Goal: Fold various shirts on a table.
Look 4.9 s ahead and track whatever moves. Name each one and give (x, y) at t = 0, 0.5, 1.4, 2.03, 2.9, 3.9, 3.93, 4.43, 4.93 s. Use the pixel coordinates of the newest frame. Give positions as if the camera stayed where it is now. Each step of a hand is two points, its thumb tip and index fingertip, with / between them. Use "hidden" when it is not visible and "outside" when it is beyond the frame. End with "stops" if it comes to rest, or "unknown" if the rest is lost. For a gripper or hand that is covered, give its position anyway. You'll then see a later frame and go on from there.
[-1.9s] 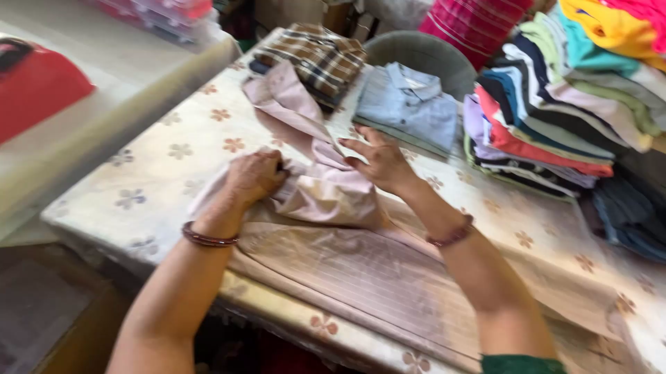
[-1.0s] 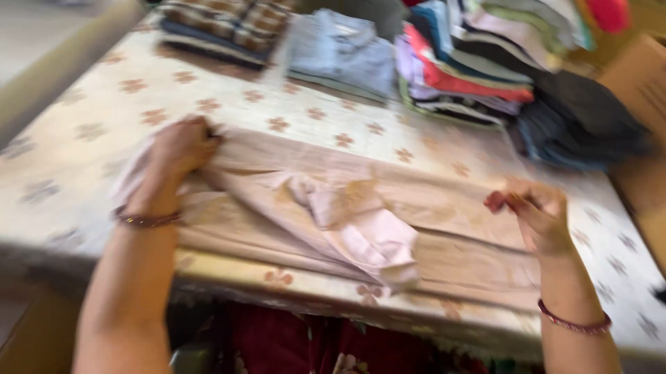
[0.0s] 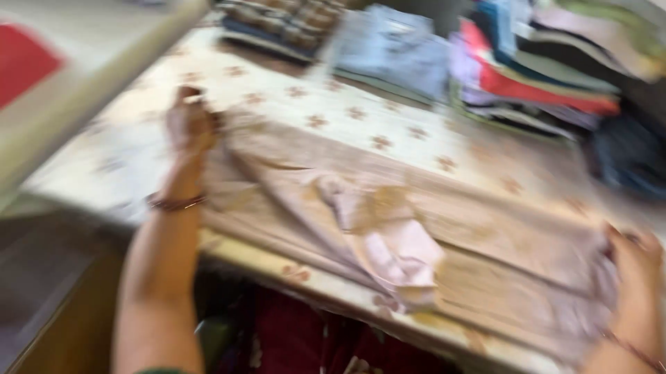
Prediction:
pale pink striped shirt: (390, 229) (391, 224) (363, 225) (363, 217) (353, 214) (348, 224) (349, 224) (358, 216) (360, 226)
left hand: (201, 99)/(203, 91) (244, 132)/(224, 105) (274, 138)/(273, 124) (280, 153)/(269, 123) (335, 195)/(325, 182) (314, 214)/(326, 186) (312, 214)/(324, 186) (300, 204)/(315, 178) (315, 205)/(324, 178)
right hand: (606, 227)/(611, 236) (582, 221)/(576, 230) (542, 200)/(569, 166) (549, 212)/(576, 202) (404, 253)/(403, 252) outside outside outside outside

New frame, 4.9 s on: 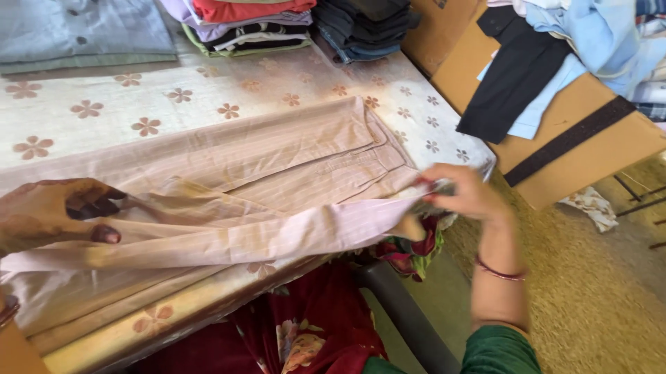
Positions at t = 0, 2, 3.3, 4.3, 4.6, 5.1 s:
pale pink striped shirt: (198, 213) (194, 229) (215, 208) (170, 221) (173, 218) (142, 232)
right hand: (425, 201)/(422, 193) (363, 118)/(364, 104) (331, 133)/(342, 114) (361, 144)/(393, 145) (361, 143)/(379, 139) (305, 128)/(299, 86)

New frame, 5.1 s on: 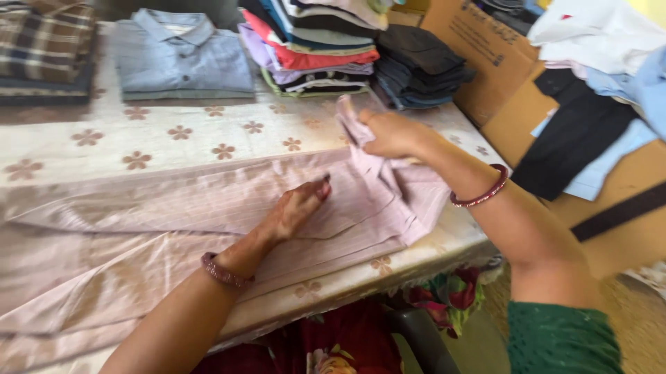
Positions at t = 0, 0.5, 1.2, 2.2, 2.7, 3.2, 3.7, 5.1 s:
pale pink striped shirt: (213, 229) (187, 242) (191, 228) (189, 232) (187, 227) (190, 217) (214, 226) (186, 230)
left hand: (325, 188)/(325, 177) (304, 197)/(274, 149) (299, 180)/(295, 158) (266, 169)/(253, 132) (272, 175)/(270, 152) (280, 211)/(279, 198) (297, 185)/(284, 184) (323, 213)/(300, 166)
right hand: (363, 151)/(360, 114) (342, 161)/(338, 156) (307, 300)/(279, 255) (296, 155)/(298, 153) (302, 205)/(285, 190) (304, 192)/(309, 188) (300, 177)/(290, 175) (337, 213)/(335, 168)

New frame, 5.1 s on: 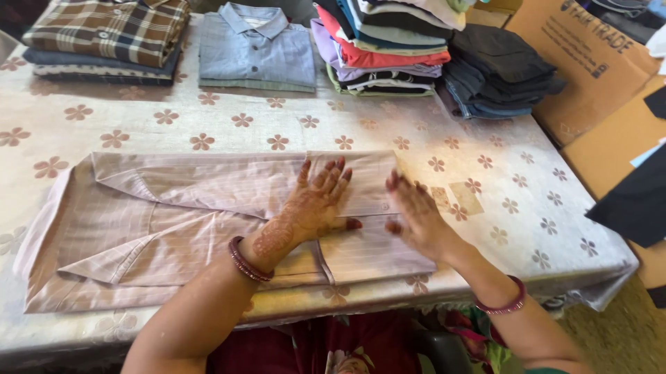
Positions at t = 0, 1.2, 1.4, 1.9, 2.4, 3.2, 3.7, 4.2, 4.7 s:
pale pink striped shirt: (229, 218) (230, 221) (291, 205) (262, 213) (247, 204) (234, 208) (236, 199) (244, 205) (245, 201)
left hand: (362, 225)/(347, 172) (370, 257)/(377, 208) (351, 258)/(350, 207) (312, 137)/(330, 151) (182, 188)/(151, 153) (312, 279)/(317, 231) (327, 319)/(336, 263) (172, 197)/(155, 172) (181, 216)/(171, 203)
right hand: (377, 228)/(383, 180) (391, 198)/(393, 185) (424, 184)/(423, 168) (352, 144)/(357, 102) (325, 192)/(325, 155) (316, 130)/(310, 121) (297, 138)/(299, 130) (303, 140)/(316, 139) (301, 166)/(308, 161)

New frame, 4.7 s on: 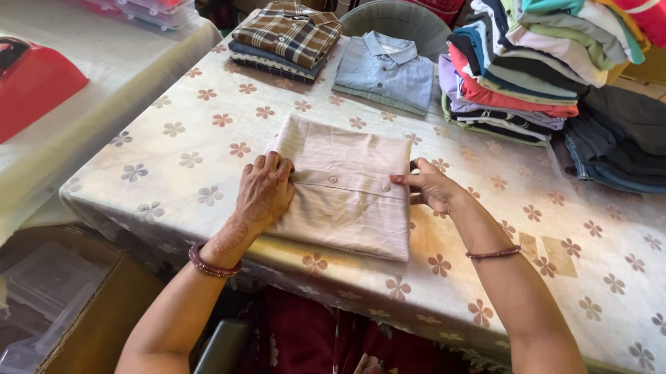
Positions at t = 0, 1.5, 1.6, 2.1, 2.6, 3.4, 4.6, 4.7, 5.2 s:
pale pink striped shirt: (341, 187) (404, 199) (403, 197) (406, 189) (409, 189) (406, 191) (412, 191) stops
left hand: (293, 181)/(289, 169) (373, 138)/(369, 127) (368, 131)/(363, 125) (364, 127)/(360, 121) (371, 122)/(359, 111) (360, 127)/(361, 121) (372, 181)/(355, 144) (372, 183)/(357, 147) (371, 177)/(363, 142)
right hand: (396, 172)/(402, 172) (457, 169)/(481, 155) (453, 164)/(476, 146) (451, 146)/(456, 149) (463, 140)/(465, 140) (461, 148)/(468, 139) (459, 164)/(470, 151) (461, 165)/(471, 153) (466, 165)/(471, 167)

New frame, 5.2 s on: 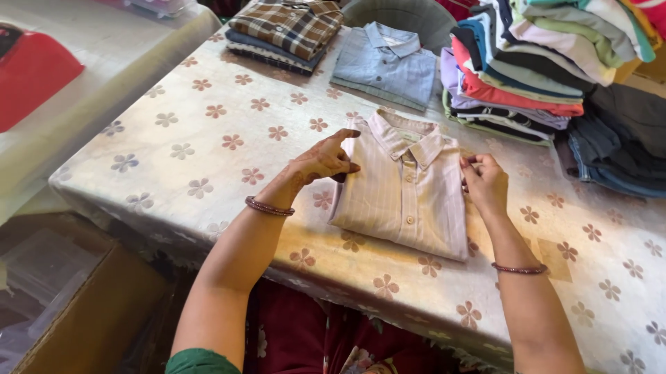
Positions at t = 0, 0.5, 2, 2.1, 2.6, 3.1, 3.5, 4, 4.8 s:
pale pink striped shirt: (404, 187) (402, 185) (392, 179) (394, 178) (397, 180) (397, 179) (397, 179) (395, 178) (385, 163)
left hand: (359, 173)/(352, 136) (355, 175)/(356, 144) (368, 164)/(360, 133) (369, 161)/(357, 129) (360, 135)/(350, 110) (375, 152)/(365, 118) (375, 147)/(359, 117) (358, 134)/(339, 121) (338, 120)/(327, 127)
right hand: (460, 161)/(465, 164) (454, 167)/(461, 168) (411, 173)/(416, 152) (422, 170)/(438, 152) (425, 174)/(444, 152) (407, 180)/(435, 142) (372, 214)/(375, 175) (394, 238)/(369, 212) (395, 197)/(393, 188)

